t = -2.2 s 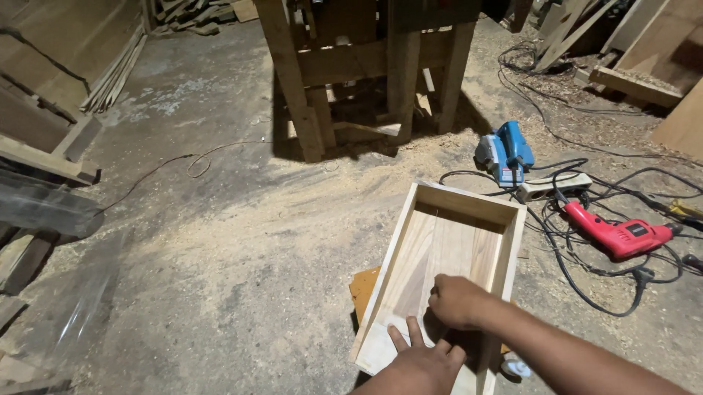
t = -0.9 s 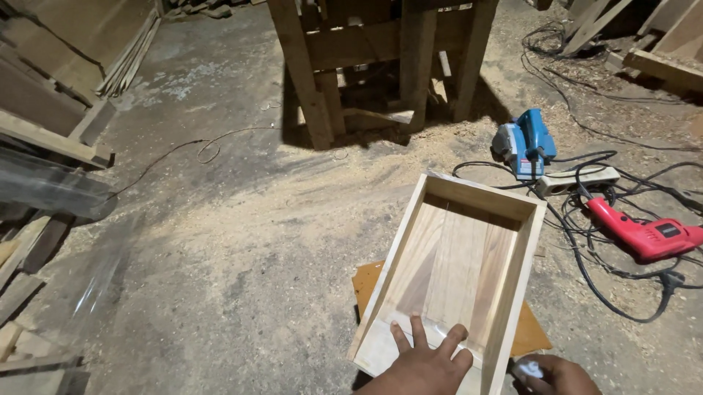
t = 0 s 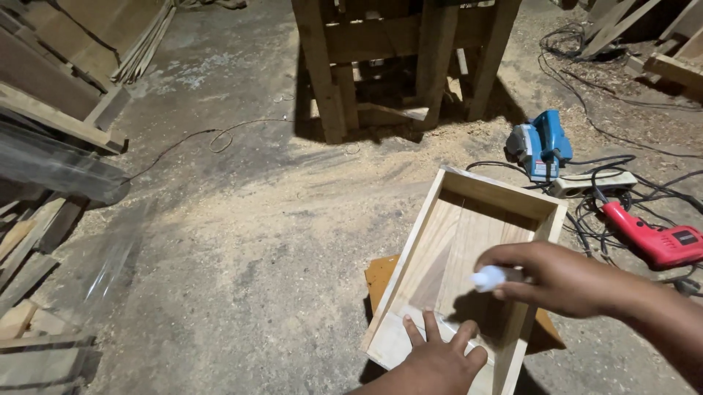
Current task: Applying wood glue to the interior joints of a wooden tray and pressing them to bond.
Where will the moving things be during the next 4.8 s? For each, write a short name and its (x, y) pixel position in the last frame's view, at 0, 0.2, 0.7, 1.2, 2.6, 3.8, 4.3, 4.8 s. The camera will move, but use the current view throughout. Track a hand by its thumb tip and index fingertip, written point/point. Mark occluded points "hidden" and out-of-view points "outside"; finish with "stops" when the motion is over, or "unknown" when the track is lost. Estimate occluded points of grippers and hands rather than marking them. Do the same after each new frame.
small white glue bottle: (493, 278) (471, 292) (466, 307) (464, 305) (462, 302) (466, 302) (495, 310) (493, 317)
right hand: (503, 295)/(481, 273) (489, 302)/(466, 289) (475, 312)/(473, 307) (468, 308)/(471, 316) (477, 317)/(463, 304) (485, 311)/(470, 309) (501, 324)/(502, 318) (480, 293)/(486, 302)

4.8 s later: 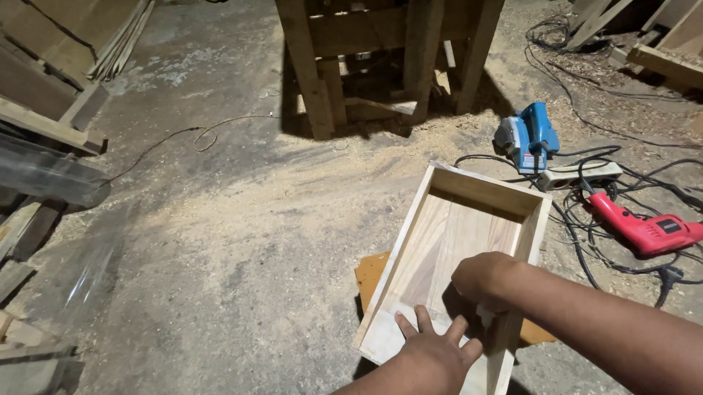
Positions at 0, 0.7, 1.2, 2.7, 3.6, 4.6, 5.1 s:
small white glue bottle: (484, 314) (483, 317) (484, 316) (503, 272) (558, 253) (520, 363) (522, 360)
left hand: (443, 387)/(471, 351) (441, 392)/(469, 352) (441, 394)/(469, 354) (438, 383)/(474, 339) (440, 374)/(461, 335) outside/(462, 339) outside/(459, 341)
right hand: (471, 289)/(477, 298) (478, 305)/(478, 309) (484, 311)/(478, 312) (517, 289)/(494, 276) (571, 275)/(550, 250) (523, 377)/(514, 361) (527, 376)/(524, 358)

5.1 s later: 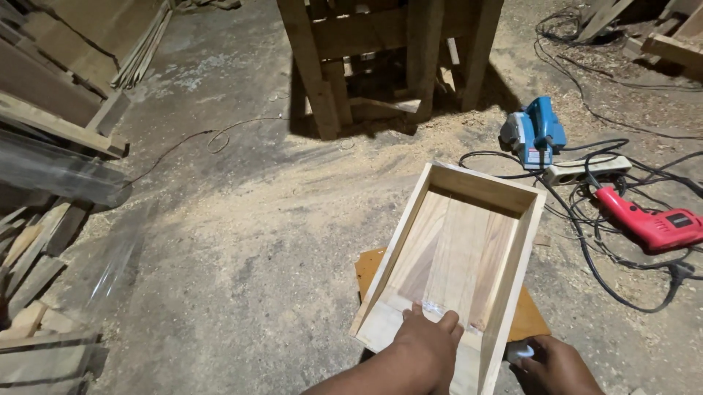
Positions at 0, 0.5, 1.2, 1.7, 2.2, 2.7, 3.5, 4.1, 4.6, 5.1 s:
left hand: (438, 393)/(453, 330) (434, 394)/(453, 328) (433, 378)/(450, 327) (428, 386)/(442, 336) (424, 378)/(443, 330) (416, 385)/(428, 328) (406, 384)/(415, 311) (405, 380)/(408, 325) (402, 377)/(407, 319) (398, 379)/(407, 319)
right hand: (526, 368)/(524, 351) (523, 368)/(518, 356) (565, 379)/(562, 347) (496, 378)/(479, 358) (464, 367)/(479, 350) (469, 360)/(478, 348) (467, 367)/(477, 353) (458, 357)/(467, 345) stops

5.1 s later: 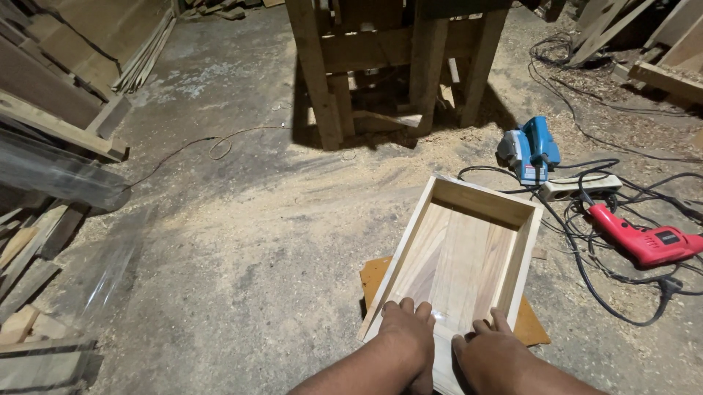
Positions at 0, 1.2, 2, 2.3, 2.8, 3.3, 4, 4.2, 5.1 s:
left hand: (407, 385)/(413, 327) (415, 390)/(430, 325) (415, 389)/(424, 332) (415, 391)/(425, 321) (418, 394)/(422, 326) (406, 389)/(429, 325) (404, 385)/(425, 324) (402, 384)/(426, 324) (405, 387)/(435, 321)
right hand: (465, 366)/(471, 352) (458, 362)/(469, 350) (458, 363)/(467, 351) (464, 377)/(467, 350) (470, 388)/(469, 357) outside/(475, 365) (467, 379)/(453, 345) outside/(465, 350) (452, 387)/(462, 358)

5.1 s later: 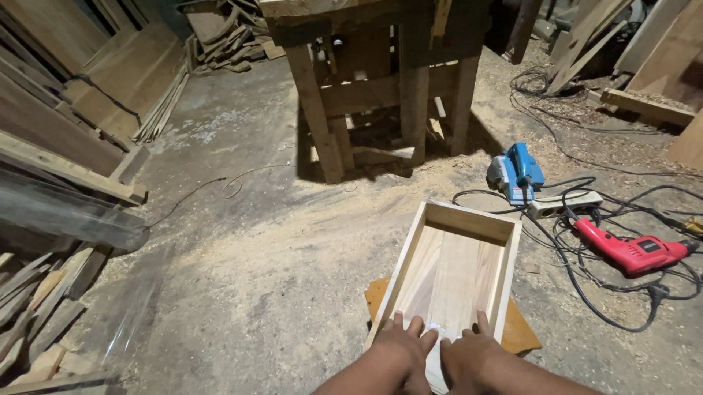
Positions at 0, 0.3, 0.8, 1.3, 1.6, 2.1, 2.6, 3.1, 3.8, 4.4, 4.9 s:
left hand: (409, 389)/(434, 331) (409, 389)/(435, 332) (409, 388)/(433, 327) (412, 385)/(431, 332) (416, 375)/(431, 329) (424, 369)/(429, 335) (416, 393)/(437, 335) outside/(438, 334) (416, 389)/(423, 359) (424, 380)/(422, 352) (426, 385)/(430, 347)
right hand: (453, 389)/(461, 364) outside/(459, 353) outside/(472, 380) (465, 375)/(472, 366) (459, 367)/(469, 363) (457, 371)/(460, 365) (482, 275)/(494, 267) (495, 274)/(522, 279) (503, 275)/(516, 285) stops

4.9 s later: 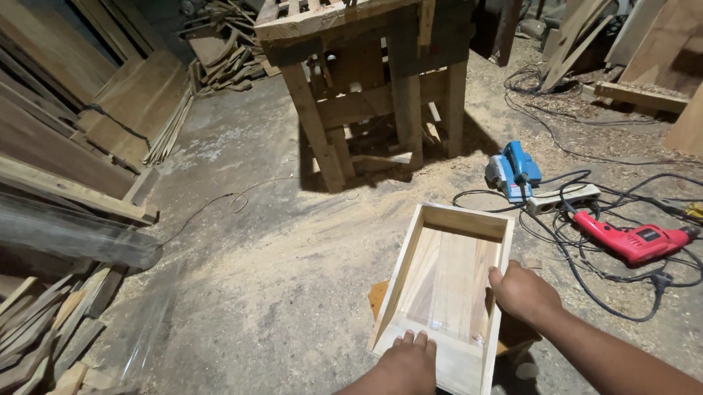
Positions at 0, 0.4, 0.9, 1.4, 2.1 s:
left hand: (426, 377)/(430, 342) (419, 390)/(432, 335) (429, 394)/(436, 328) (435, 387)/(436, 327) (408, 392)/(387, 383)
right hand: (497, 270)/(511, 280) (497, 269)/(511, 279) (498, 270)/(512, 278) (498, 270)/(511, 278) (492, 284)/(499, 288)

